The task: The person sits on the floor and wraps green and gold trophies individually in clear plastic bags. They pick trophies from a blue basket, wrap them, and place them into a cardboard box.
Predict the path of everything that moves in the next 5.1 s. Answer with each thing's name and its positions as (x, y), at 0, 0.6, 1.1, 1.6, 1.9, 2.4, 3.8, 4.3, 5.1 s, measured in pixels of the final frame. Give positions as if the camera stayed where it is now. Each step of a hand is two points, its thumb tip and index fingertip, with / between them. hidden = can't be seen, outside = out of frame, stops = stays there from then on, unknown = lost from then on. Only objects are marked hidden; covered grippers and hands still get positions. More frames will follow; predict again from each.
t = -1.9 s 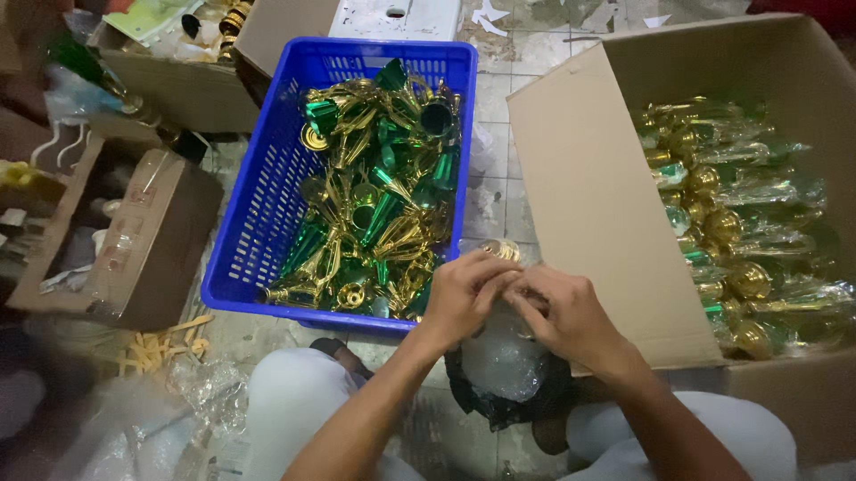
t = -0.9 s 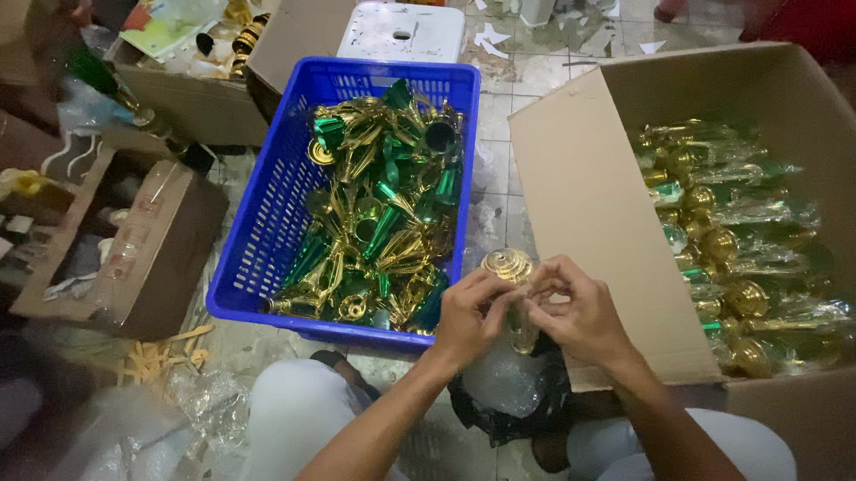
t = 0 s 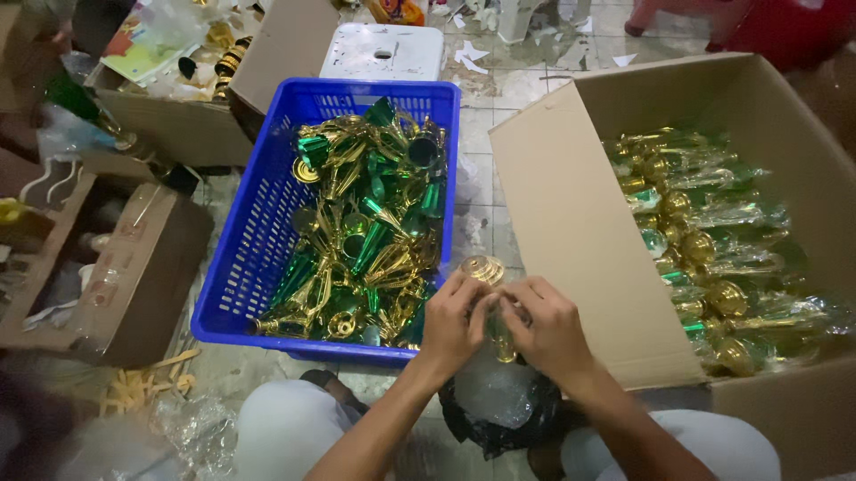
green and gold trophy in clear wrap: (492, 305) (499, 308) (509, 332) (499, 318) (486, 296) (496, 298) (700, 129) (690, 122) hidden
left hand: (497, 301)/(494, 304) (500, 303)/(494, 307) (504, 303)/(497, 310) (490, 292)/(484, 300) (479, 275)/(472, 283) (472, 275)/(472, 282) unknown
right hand: (501, 303)/(500, 298) (507, 307)/(504, 303) (498, 321)/(511, 312) (495, 301)/(500, 303) (495, 296)/(502, 296) (487, 324)/(512, 279) (678, 146)/(672, 117) (681, 134)/(683, 119) (592, 214)/(576, 193)

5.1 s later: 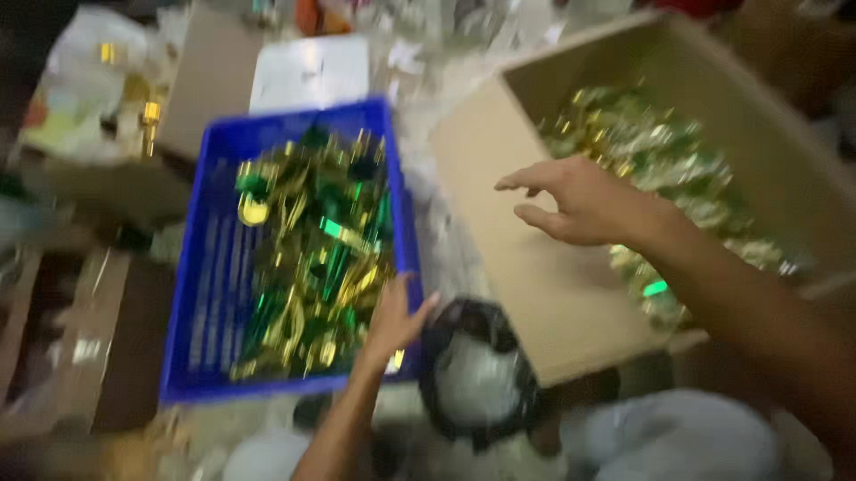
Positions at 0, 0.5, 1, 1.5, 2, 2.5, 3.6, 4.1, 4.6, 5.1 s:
clear plastic bag: hidden hidden hidden hidden (482, 367) (471, 279) (457, 304) (460, 282) (487, 286) (440, 271)
left hand: (436, 307)/(410, 282) (412, 371)/(403, 351) (400, 367)/(390, 346) (417, 372)/(407, 349) (435, 352)/(420, 331) (429, 300)/(425, 314) (442, 287)/(437, 292) (506, 332)/(507, 340) (449, 319)/(449, 322) (389, 269)/(397, 287)
right hand: (523, 216)/(507, 196) (490, 391)/(492, 389) (455, 383)/(459, 363) (459, 372)/(467, 378) (472, 342)/(483, 342) (523, 219)/(529, 226) (474, 269)/(476, 267) (464, 288)/(458, 287) (440, 297)/(480, 233) (456, 327)/(480, 259)

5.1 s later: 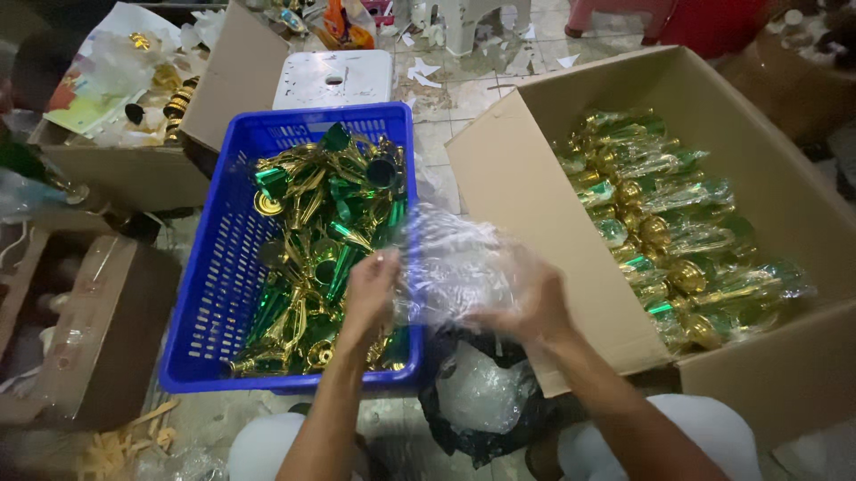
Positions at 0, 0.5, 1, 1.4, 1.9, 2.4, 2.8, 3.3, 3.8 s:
green and gold trophy: (292, 180) (292, 180) (292, 180) (292, 180) (292, 180) (292, 180) (297, 187) (297, 190) (361, 206)
clear plastic bag: (452, 267) (459, 266) (413, 290) (445, 270) (388, 297) (212, 316) (228, 313) (231, 305) (235, 267)
left hand: (403, 262)/(408, 282) (401, 261)/(409, 271) (370, 269)/(379, 268) (368, 272)/(358, 275) (345, 318)/(349, 307) (159, 372)/(139, 367) (177, 361)/(164, 362) (175, 352)/(183, 335) (278, 286)/(276, 275)
right hand: (465, 321)/(492, 258) (518, 254)/(516, 242) (485, 351)/(453, 292) (476, 274)/(492, 299) (436, 291)/(450, 305) (329, 208)/(310, 190) (302, 181)/(257, 180) (298, 185)/(275, 183) (361, 232)/(364, 153)

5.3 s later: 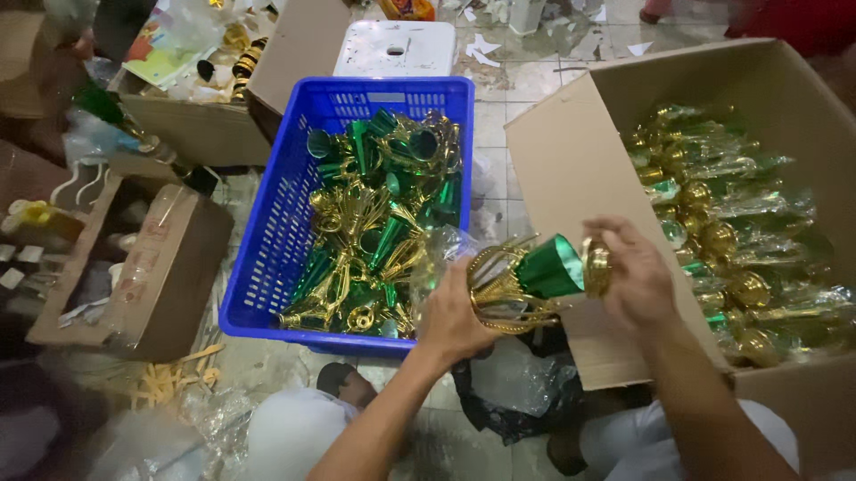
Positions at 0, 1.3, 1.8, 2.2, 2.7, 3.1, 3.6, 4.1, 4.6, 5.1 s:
green and gold trophy: (515, 281) (530, 260) (528, 247) (611, 227) (510, 275) (503, 273) (554, 239) (553, 238) (536, 260) (543, 296)
clear plastic bag: (444, 267) (444, 265) (439, 257) (470, 266) (482, 268) (495, 267) (560, 238) (565, 233) (535, 260) (542, 290)
left hand: (516, 332)/(476, 261) (528, 319)/(480, 256) (543, 301)/(483, 248) (453, 248)/(445, 251) (465, 251)/(467, 245) (492, 250)/(496, 247) (506, 278)/(509, 284) (559, 309)/(553, 331) (539, 263)/(529, 251) (525, 267)/(536, 261)
right hand: (613, 242)/(595, 226) (555, 250)/(584, 212) (520, 261)/(599, 198) (600, 242)/(713, 197) (477, 299)/(537, 260) (483, 302)/(496, 260) (533, 274)/(567, 248) (563, 252)/(591, 220) (527, 277)/(529, 244) (544, 299)/(528, 281)

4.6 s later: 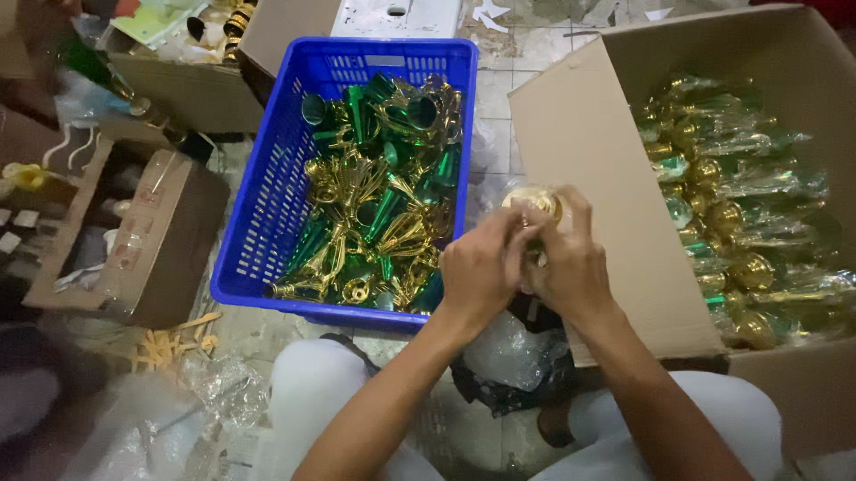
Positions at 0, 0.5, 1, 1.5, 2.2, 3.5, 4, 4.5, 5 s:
green and gold trophy: (530, 234) (536, 272) (501, 271) (540, 270) (581, 280) (508, 275) (543, 340) (527, 348) (537, 372)
clear plastic bag: (530, 234) (536, 265) (520, 268) (537, 260) (581, 274) (508, 268) (538, 333) (527, 344) (537, 372)
left hand: (532, 236)/(524, 224) (519, 241)/(530, 235) (525, 228)/(522, 232) (458, 260)/(474, 244) (535, 281)/(545, 258) (457, 245)/(436, 250) (494, 267)/(479, 269) (518, 271)/(507, 269) (556, 306)/(558, 294)
right hand: (522, 251)/(524, 218) (538, 275)/(523, 256) (538, 264)/(569, 237) (607, 249)/(609, 255) (614, 249)/(629, 271) (581, 266)/(587, 253) (574, 268)/(569, 305) (550, 262)/(562, 290) (530, 288)/(541, 303)

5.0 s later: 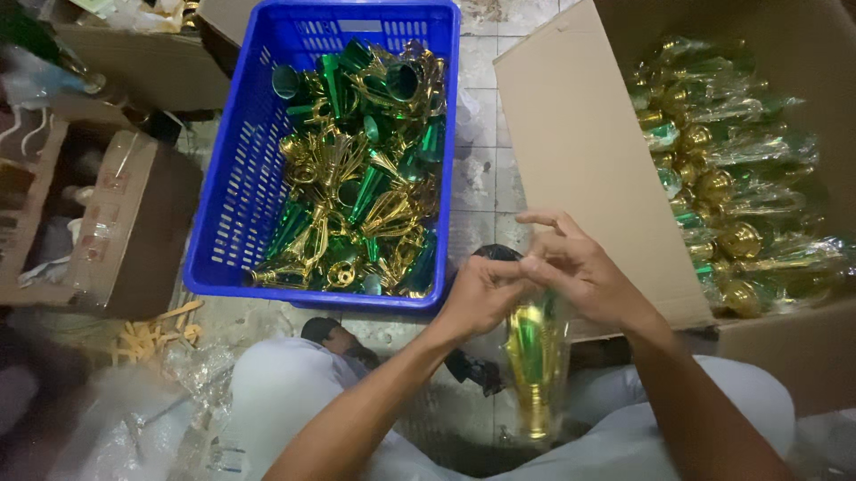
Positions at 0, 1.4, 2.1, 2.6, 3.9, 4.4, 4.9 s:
green and gold trophy: (532, 354) (523, 286) (516, 322) (498, 311) (492, 277) (490, 282) (498, 306)
clear plastic bag: (532, 354) (520, 286) (516, 318) (500, 311) (495, 277) (490, 282) (498, 306)
left hand: (551, 286)/(553, 273) (510, 248)/(523, 239) (510, 243)/(517, 256) (525, 287)/(536, 274) (521, 284)/(538, 244) (500, 267)/(506, 254) (496, 265)/(490, 279)
right hand: (525, 269)/(535, 283) (543, 238)/(537, 266) (524, 249)/(508, 259) (522, 255)/(512, 261) (500, 299)/(487, 271) (497, 287)/(494, 294) (506, 285)/(506, 291)

